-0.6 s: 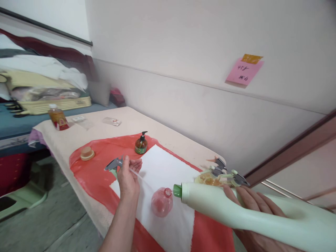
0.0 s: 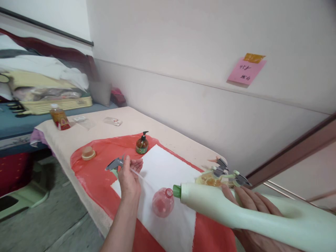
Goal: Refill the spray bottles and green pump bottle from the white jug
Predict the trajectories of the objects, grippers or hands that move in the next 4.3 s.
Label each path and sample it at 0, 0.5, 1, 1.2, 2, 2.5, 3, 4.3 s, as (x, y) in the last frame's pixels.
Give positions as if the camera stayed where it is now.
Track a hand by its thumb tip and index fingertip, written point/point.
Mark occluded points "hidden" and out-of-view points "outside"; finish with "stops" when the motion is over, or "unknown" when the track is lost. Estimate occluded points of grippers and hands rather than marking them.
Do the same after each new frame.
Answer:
white detergent jug with green spout: (257, 217) (256, 218) (210, 197) (199, 192) (180, 158) stops
pink translucent spray bottle: (163, 202) (163, 202) (163, 202) (163, 202) (163, 202) (165, 194) (178, 199) (189, 208)
grey trigger spray head with tube: (116, 165) (116, 165) (118, 165) (121, 164) (130, 164) (142, 168) (163, 173) (164, 170)
left hand: (129, 156)/(134, 163) (128, 155)/(134, 162) (130, 156)/(136, 162) (132, 156)/(137, 162) (139, 158)/(148, 161) (156, 166)/(157, 164) (177, 175)/(172, 176) (173, 173)/(174, 179)
right hand: (251, 212)/(225, 190) (244, 213)/(224, 191) unknown

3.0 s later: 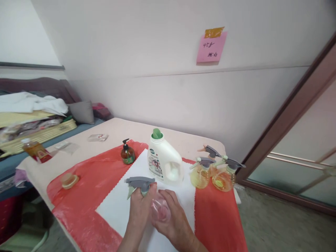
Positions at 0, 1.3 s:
pink translucent spray bottle: (160, 209) (166, 220)
right hand: (157, 218)/(157, 191) (170, 212)/(159, 199)

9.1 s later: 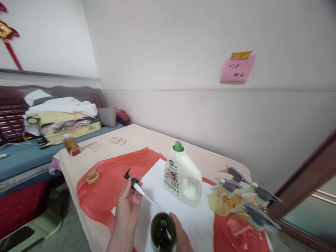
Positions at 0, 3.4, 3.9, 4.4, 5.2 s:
white detergent jug with green spout: (182, 176) hidden hidden outside outside
dark green pump bottle: (163, 232) (155, 237) stops

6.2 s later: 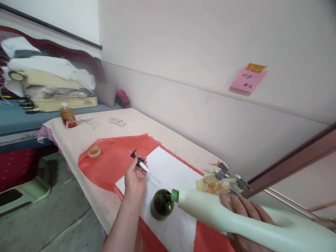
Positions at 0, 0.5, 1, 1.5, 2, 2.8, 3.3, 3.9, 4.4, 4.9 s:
white detergent jug with green spout: (255, 224) (255, 224) (255, 223) (255, 223) (254, 222) (251, 217) (251, 217) (251, 218) (235, 214) (224, 211)
right hand: (238, 223)/(222, 197) (241, 222)/(223, 198) (242, 225)/(220, 198) (241, 225)/(218, 198) (239, 221)/(219, 196) (231, 216)/(216, 193) stops

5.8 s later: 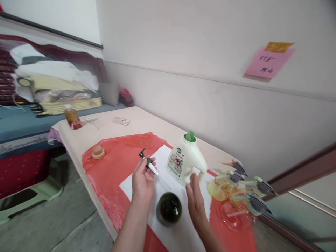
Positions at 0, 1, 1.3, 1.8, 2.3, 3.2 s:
dark green pump bottle: (169, 209) (197, 203) (204, 207) (201, 211) (196, 206) (197, 206)
black pump head with tube: (147, 160) (178, 172) (190, 179) (181, 174) (178, 172) (179, 172)
left hand: (147, 158)/(149, 157) (184, 177)/(183, 172) (193, 183)/(192, 179) (188, 177)/(182, 175) stops
right hand: (188, 186)/(194, 175) (194, 215)/(202, 190) (197, 219)/(203, 191) (215, 202)/(198, 194) (213, 202)/(182, 196) (212, 204)/(190, 196)

